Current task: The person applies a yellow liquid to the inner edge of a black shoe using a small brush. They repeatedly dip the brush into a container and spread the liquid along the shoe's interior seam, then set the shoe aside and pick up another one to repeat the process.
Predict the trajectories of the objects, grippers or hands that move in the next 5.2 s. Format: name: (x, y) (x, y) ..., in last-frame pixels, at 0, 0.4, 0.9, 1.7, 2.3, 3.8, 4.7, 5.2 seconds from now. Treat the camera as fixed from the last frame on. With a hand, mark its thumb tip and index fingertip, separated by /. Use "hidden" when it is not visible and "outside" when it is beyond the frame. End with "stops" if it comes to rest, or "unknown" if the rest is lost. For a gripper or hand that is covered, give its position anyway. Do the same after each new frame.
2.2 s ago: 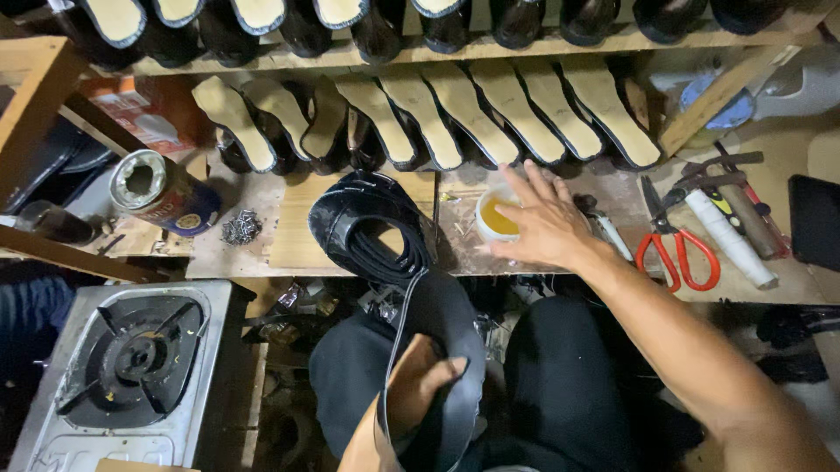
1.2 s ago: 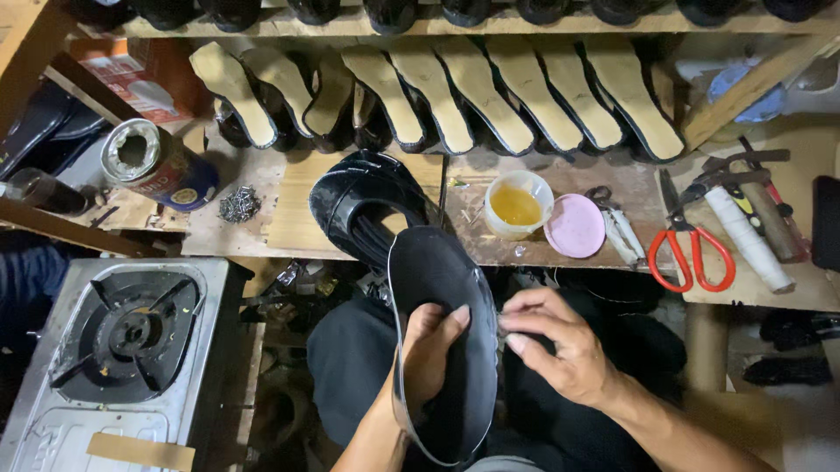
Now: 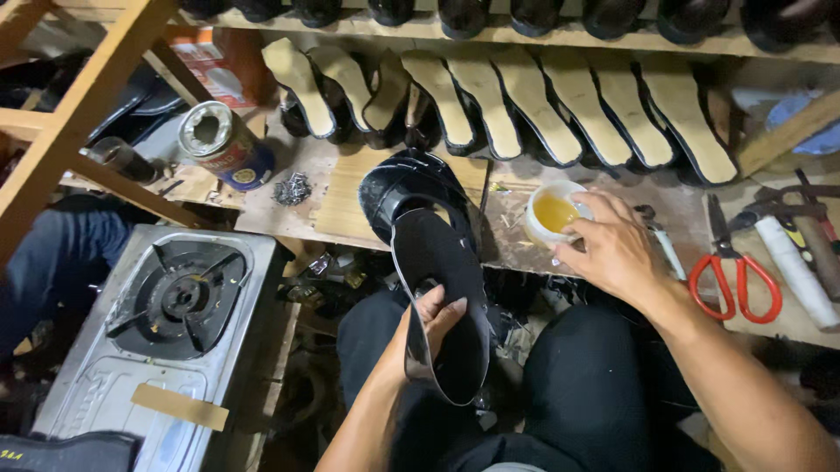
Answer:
black leather shoe upper: (441, 305) (443, 308) (450, 293) (461, 318) (687, 440) outside hidden hidden
black leather shoe upper: (409, 193) (409, 193) (409, 193) (409, 193) (409, 193) (409, 193) (409, 193) (425, 215)
left hand: (465, 308)/(451, 317) (467, 298)/(480, 295) (481, 291)/(488, 294) (504, 307)/(515, 304) (442, 270)/(437, 252) (463, 296)/(462, 271) (477, 291)/(467, 269) (474, 284)/(465, 276)
right hand: (558, 250)/(567, 228) (539, 281)/(540, 263) (527, 367)/(509, 350) (526, 423)/(566, 347) outside outside (590, 328)/(592, 304) (519, 321)/(515, 287)

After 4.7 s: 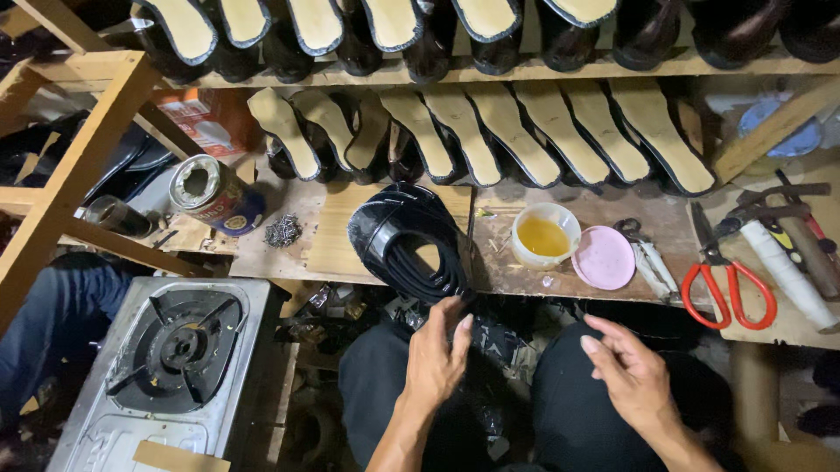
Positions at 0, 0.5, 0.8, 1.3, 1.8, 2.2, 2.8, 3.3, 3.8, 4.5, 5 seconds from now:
black leather shoe upper: (407, 240) (412, 245) (414, 251) (374, 357) (405, 353) (463, 390) (471, 402) (473, 401) (474, 396) (471, 392) (460, 377)
left hand: (468, 318)/(457, 296) (464, 312)/(455, 304) (421, 338)/(418, 343) (406, 372)/(398, 364) (428, 347)/(438, 335) (466, 342)/(473, 337) (474, 356)/(479, 342) (462, 339)/(455, 312) (454, 324)/(464, 322) (453, 309)/(461, 306) (476, 369)/(486, 368)
right hand: (588, 346)/(588, 320) (512, 346)/(506, 312) (522, 338)/(518, 303) (527, 279)/(535, 235) (540, 318)/(544, 311) (529, 380)/(505, 350) (533, 362)/(500, 354) (524, 383)/(509, 350) (540, 273)/(554, 253) (533, 372)/(511, 341) (527, 274)/(534, 238)

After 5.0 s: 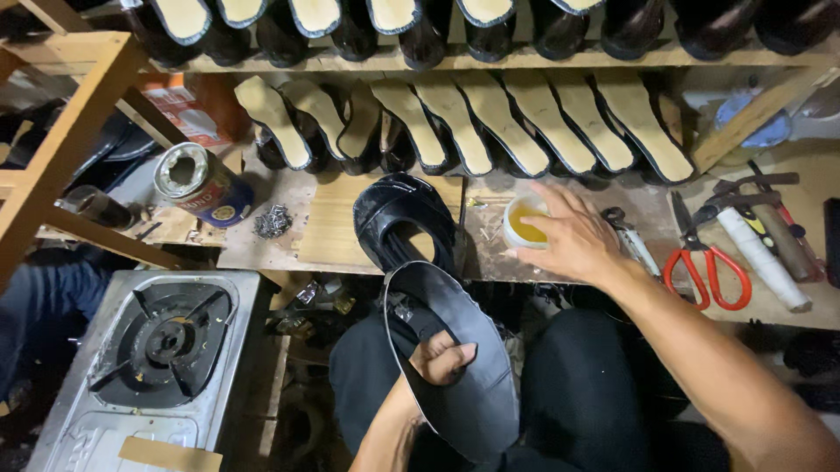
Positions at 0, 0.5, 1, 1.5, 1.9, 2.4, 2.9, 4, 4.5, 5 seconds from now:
black leather shoe upper: (451, 361) (444, 356) (454, 349) (424, 329) (423, 363) (419, 359) (413, 366) (435, 367) (449, 362) (456, 363)
left hand: (467, 351)/(476, 350) (461, 349)/(476, 334) (472, 337)/(493, 321) (455, 304)/(466, 291) (476, 354)/(478, 378) (470, 351)/(484, 354) (458, 319)/(475, 331) (462, 342)/(451, 363) (477, 342)/(470, 359) (477, 335)/(484, 350)
right hand: (516, 259)/(523, 224) (528, 313)/(515, 299) (530, 343)/(507, 337) (530, 359)/(512, 346) (530, 265)/(535, 238) (524, 335)/(495, 323) (525, 358)/(504, 344) (527, 265)/(532, 230) (521, 344)/(504, 319) (521, 351)/(505, 316)

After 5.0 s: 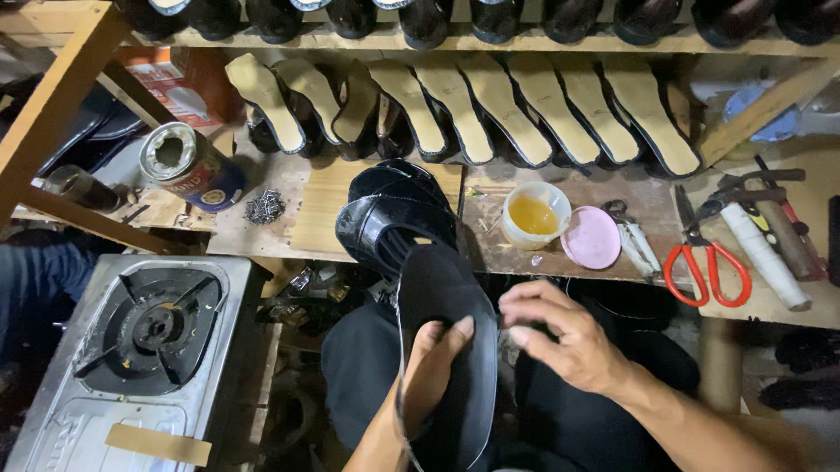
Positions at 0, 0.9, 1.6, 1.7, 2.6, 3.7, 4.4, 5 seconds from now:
black leather shoe upper: (448, 357) (440, 340) (441, 317) (444, 321) (463, 356) (500, 341) outside outside
left hand: (469, 328)/(477, 344) (463, 329)/(483, 314) (453, 303)/(452, 302) (453, 305)/(459, 317) (491, 350)/(503, 343) (535, 368)/(533, 358) (436, 313)/(423, 269) (432, 322)/(419, 280)
right hand: (514, 346)/(498, 310) (505, 322)/(481, 295) (504, 399)/(489, 385) (505, 409)/(489, 397) (532, 333)/(513, 329) (561, 441)/(603, 372) outside outside

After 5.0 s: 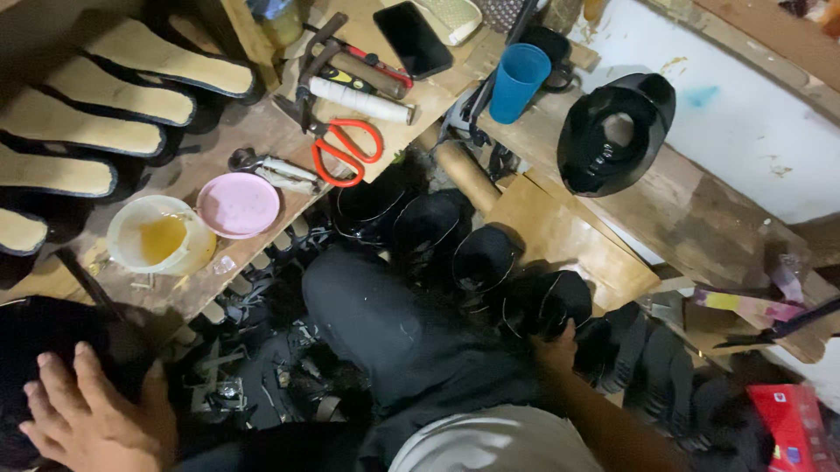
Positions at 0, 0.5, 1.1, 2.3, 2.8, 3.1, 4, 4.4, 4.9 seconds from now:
black leather shoe upper: (547, 305) (539, 299) (526, 277) hidden hidden hidden hidden hidden hidden
black leather shoe upper: (59, 354) (59, 354) (59, 354) (59, 354) (96, 362) (208, 307) (263, 335) (270, 336) (285, 336)
left hand: (162, 369)/(88, 357) (165, 370)/(91, 360) (168, 361)/(88, 336) (167, 357)/(148, 343) (146, 413)/(129, 401) (188, 357)/(172, 365) (213, 308)/(221, 307) (217, 308)/(219, 295) (200, 307)/(212, 300)
right hand: (520, 316)/(583, 293) (520, 316)/(568, 281) (500, 288)/(534, 257) (280, 354)/(255, 339) (229, 230)/(215, 213) (172, 248)/(151, 205) (251, 278)/(222, 274) (264, 273)/(235, 286) (226, 271)/(199, 250)

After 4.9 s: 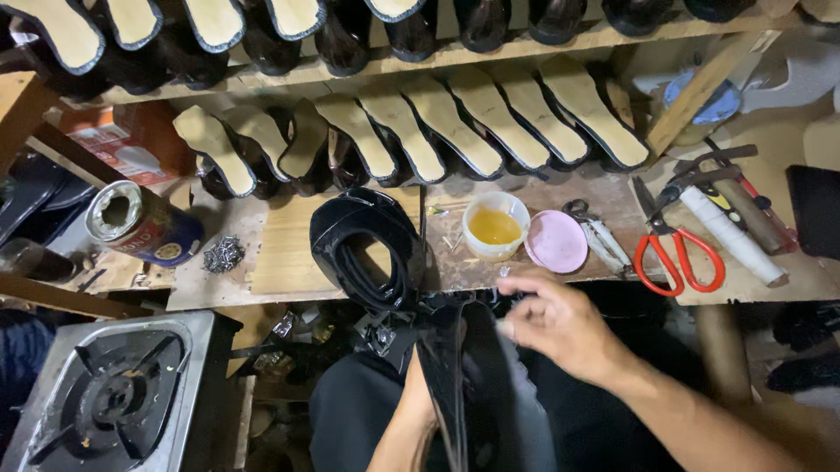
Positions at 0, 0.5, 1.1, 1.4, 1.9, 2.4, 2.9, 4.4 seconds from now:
black leather shoe upper: (479, 391) (455, 388) (458, 379) (461, 375) (444, 372) (431, 339) (417, 332) (400, 334)
left hand: (457, 321)/(461, 319) (439, 324)/(446, 325) (440, 308)/(452, 301) (466, 328)/(470, 345) (466, 344)/(467, 352) (452, 308)/(463, 314) (451, 318)/(463, 329) (439, 319)/(453, 325)
right hand: (508, 323)/(500, 289) (494, 255)/(512, 251) (519, 357)/(496, 349) (509, 350)/(495, 313) (519, 347)/(496, 341) (497, 328)/(485, 288) (490, 267)/(495, 231) (498, 330)/(479, 311)

